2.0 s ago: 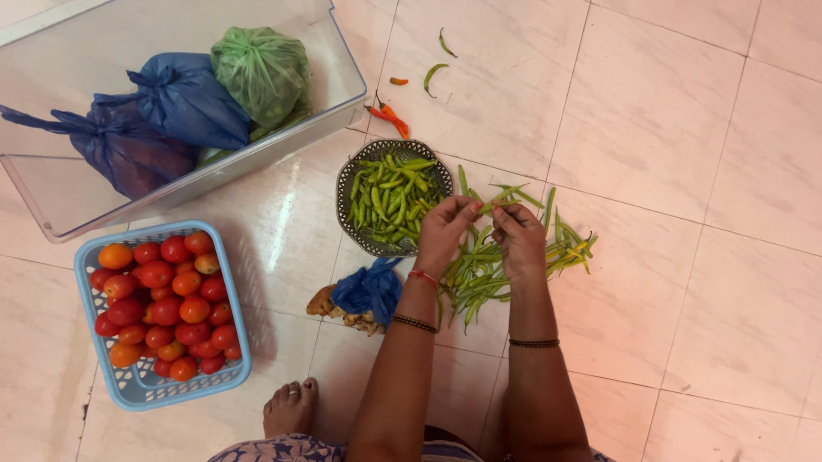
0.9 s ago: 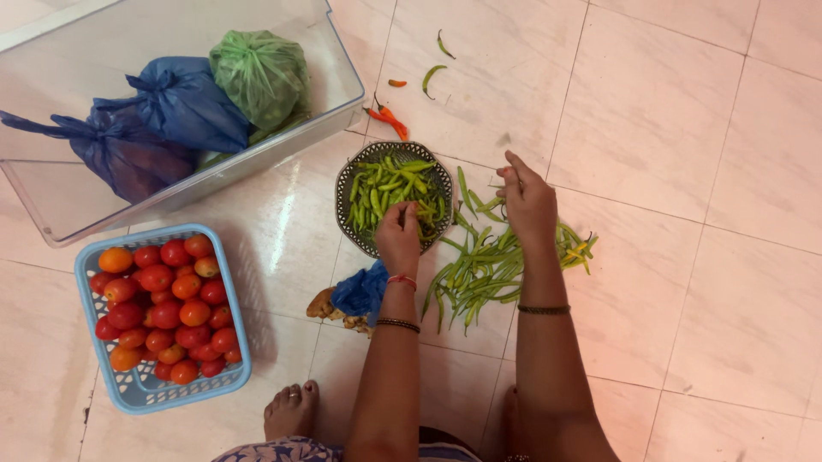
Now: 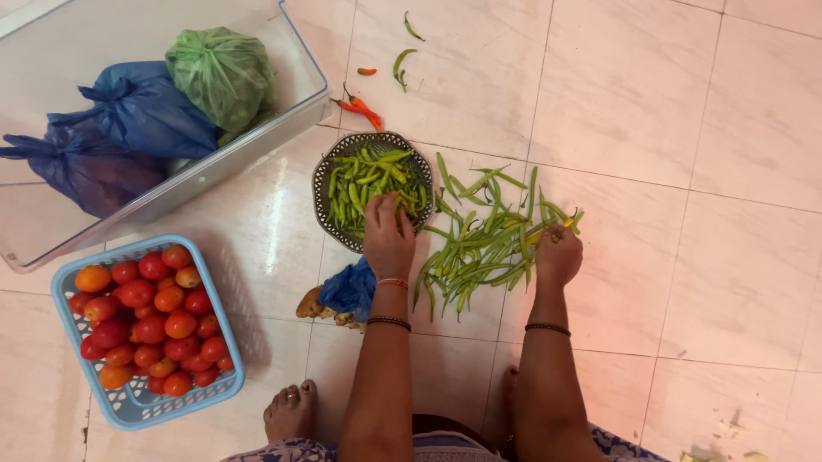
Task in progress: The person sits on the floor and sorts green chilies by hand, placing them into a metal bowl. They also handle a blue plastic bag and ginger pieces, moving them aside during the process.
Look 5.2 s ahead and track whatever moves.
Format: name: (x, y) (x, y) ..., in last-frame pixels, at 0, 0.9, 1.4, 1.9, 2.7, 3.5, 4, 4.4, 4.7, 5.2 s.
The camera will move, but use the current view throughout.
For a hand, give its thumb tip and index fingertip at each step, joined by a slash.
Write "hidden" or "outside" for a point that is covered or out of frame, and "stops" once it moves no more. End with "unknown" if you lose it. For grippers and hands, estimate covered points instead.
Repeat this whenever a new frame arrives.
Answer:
long yellow chili: (563, 226) (563, 226) (563, 226) (557, 226) (567, 227) (384, 189) stops
left hand: (401, 210)/(394, 195) (454, 255)/(450, 246) (436, 279)/(440, 256) (442, 281)/(433, 261) (447, 281)/(438, 261) (445, 279)/(436, 260) (447, 274)/(437, 264) (452, 268)/(438, 264) stops
right hand: (546, 232)/(549, 226) (504, 239)/(518, 232) (562, 266)/(572, 258) (570, 220)/(571, 226) (596, 217)/(586, 210) (491, 205)/(487, 199) (581, 254)/(584, 249) (555, 230)/(562, 227) (582, 240)/(585, 236) (553, 236)/(556, 239)

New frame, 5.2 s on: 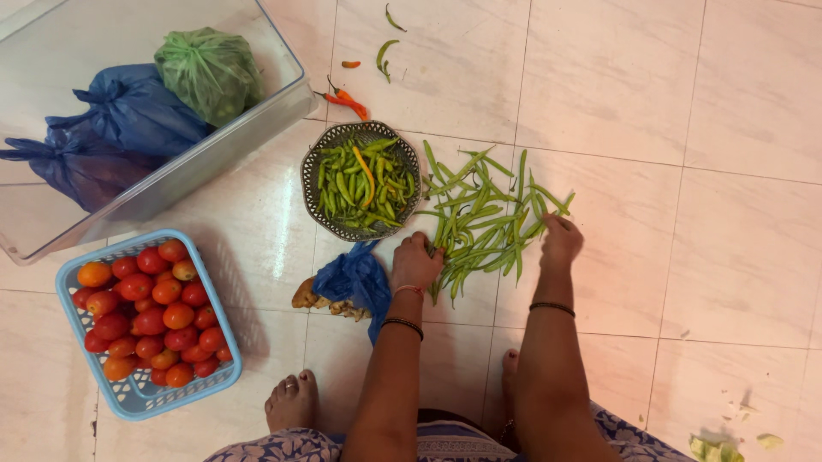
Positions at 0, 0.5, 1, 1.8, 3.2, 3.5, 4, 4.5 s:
left hand: (443, 250)/(425, 246) (443, 254)/(426, 250) (443, 253)/(426, 250) (444, 257)/(425, 252) (443, 256)/(426, 249) (441, 257)/(424, 247) (427, 257)/(422, 249) (429, 255)/(422, 256)
right hand: (542, 217)/(546, 221) (556, 220)/(556, 223) (539, 214)/(546, 206) (519, 221)/(529, 227) (393, 176)/(391, 168) (422, 169)/(412, 162) (460, 250)/(468, 238) (463, 248)/(472, 233)

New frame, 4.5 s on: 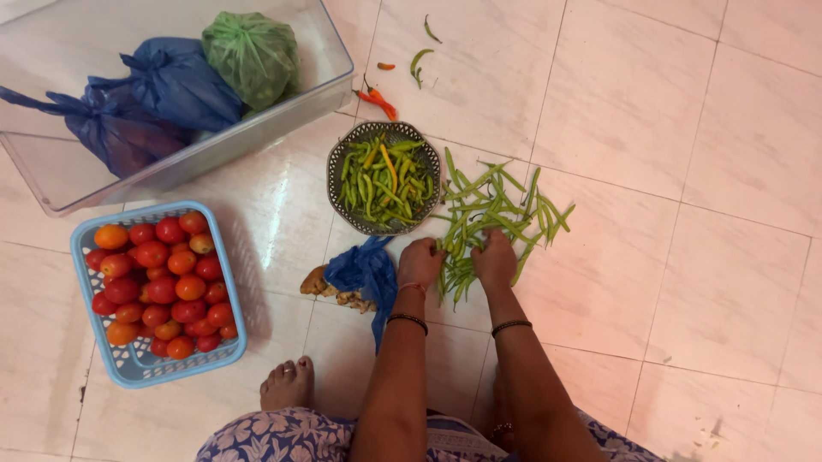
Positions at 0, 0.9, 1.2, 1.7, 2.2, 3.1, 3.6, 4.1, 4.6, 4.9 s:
pile of green beans: (497, 217) (497, 217) (497, 217) (497, 217) (497, 217) (497, 217) (497, 217) (504, 221) (505, 220) (518, 217)
left hand: (443, 252)/(435, 252) (447, 261)/(440, 252) (441, 260)/(437, 249) (446, 255)/(438, 250) (448, 245)/(440, 239) (400, 208)/(399, 196) (421, 222)/(414, 211) (436, 255)/(429, 243) (449, 252)/(451, 242) (444, 232)/(444, 222)
right hand: (475, 249)/(485, 235) (459, 250)/(471, 248) (471, 248)/(480, 251) (477, 245)/(474, 244) (455, 248)/(464, 255) (447, 181)/(441, 175) (460, 241)/(460, 227) (500, 247)/(496, 239) (527, 245)/(524, 237) (530, 254)/(545, 256)

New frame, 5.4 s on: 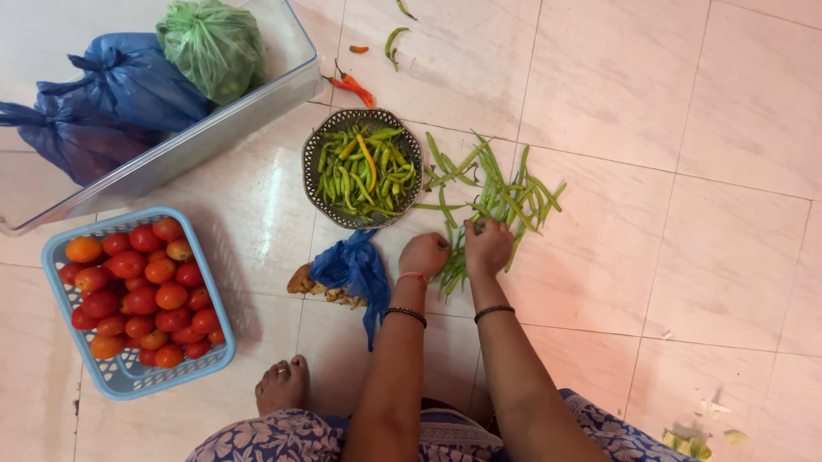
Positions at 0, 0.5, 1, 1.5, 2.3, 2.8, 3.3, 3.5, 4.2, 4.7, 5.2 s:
left hand: (447, 251)/(444, 245) (454, 231)/(451, 222) (442, 220)/(443, 213) (431, 217)/(427, 208) (426, 221)/(423, 214) (418, 219)/(416, 216) (459, 241)/(448, 234) (471, 253)/(459, 245) (450, 226)/(444, 224) (447, 220)/(444, 219) (462, 230)/(452, 231)
right hand: (468, 222)/(479, 227) (526, 210)/(538, 201) (447, 183)/(446, 176) (517, 195)/(516, 182) (552, 193)/(556, 187) (458, 189)/(458, 181) (524, 233)/(550, 238) (519, 233)/(541, 235) (475, 223)/(484, 216) (497, 222)/(497, 218) (458, 287)/(470, 294)

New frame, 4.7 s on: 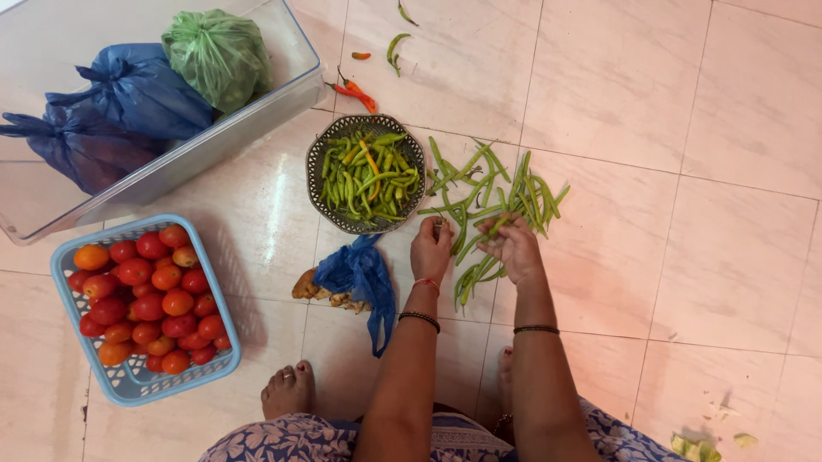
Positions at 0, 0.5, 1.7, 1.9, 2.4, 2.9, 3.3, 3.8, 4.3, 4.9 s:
left hand: (446, 225)/(444, 224) (462, 235)/(452, 236) (444, 213)/(450, 208) (426, 219)/(429, 221) (420, 217)/(423, 213) (391, 189)/(376, 171) (356, 200)/(339, 182) (362, 201)/(342, 182) (426, 229)/(421, 212) (416, 235)/(422, 235)
right hand: (497, 226)/(497, 222) (460, 291)/(471, 298) (474, 224)/(472, 223) (473, 212)/(474, 211) (433, 209)/(435, 195) (433, 168)/(434, 171) (388, 172)/(390, 153) (421, 171)/(414, 156) (543, 263)/(544, 258) (467, 245)/(474, 241)

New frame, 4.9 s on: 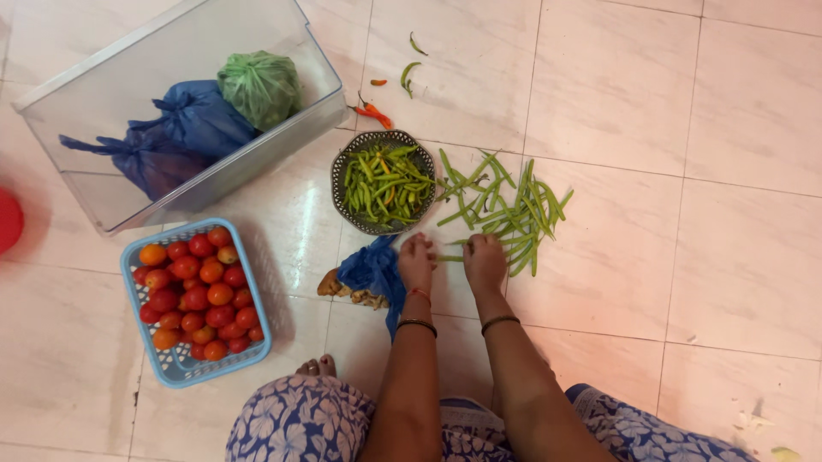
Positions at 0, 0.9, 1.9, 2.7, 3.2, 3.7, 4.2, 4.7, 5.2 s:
perforated metal bowl: (383, 182) (362, 178) (357, 189) (330, 192) (329, 188) (326, 186) (367, 182) (384, 251) (384, 251)
crumpled empty blue plastic bag: (372, 268) (372, 268) (372, 268) (372, 268) (372, 268) (372, 268) (372, 268) (353, 281) (390, 300)
pile of green beans: (510, 213) (510, 213) (510, 213) (510, 213) (508, 204) (513, 202) (506, 188) (518, 220) (518, 220)
left hand: (420, 238)/(425, 240) (384, 222)/(387, 215) (378, 235)/(385, 230) (365, 241)/(373, 231) (359, 242)/(366, 232) (359, 243)/(368, 232) (390, 235)/(395, 228) (388, 257)/(389, 265) (379, 280)/(372, 283)
right hand: (467, 247)/(474, 243) (433, 260)/(440, 248) (521, 233)/(539, 232) (416, 229)/(409, 211) (456, 197)/(458, 172) (389, 238)/(388, 211) (472, 218)/(478, 196) (408, 293)/(410, 296) (404, 289)/(399, 282)

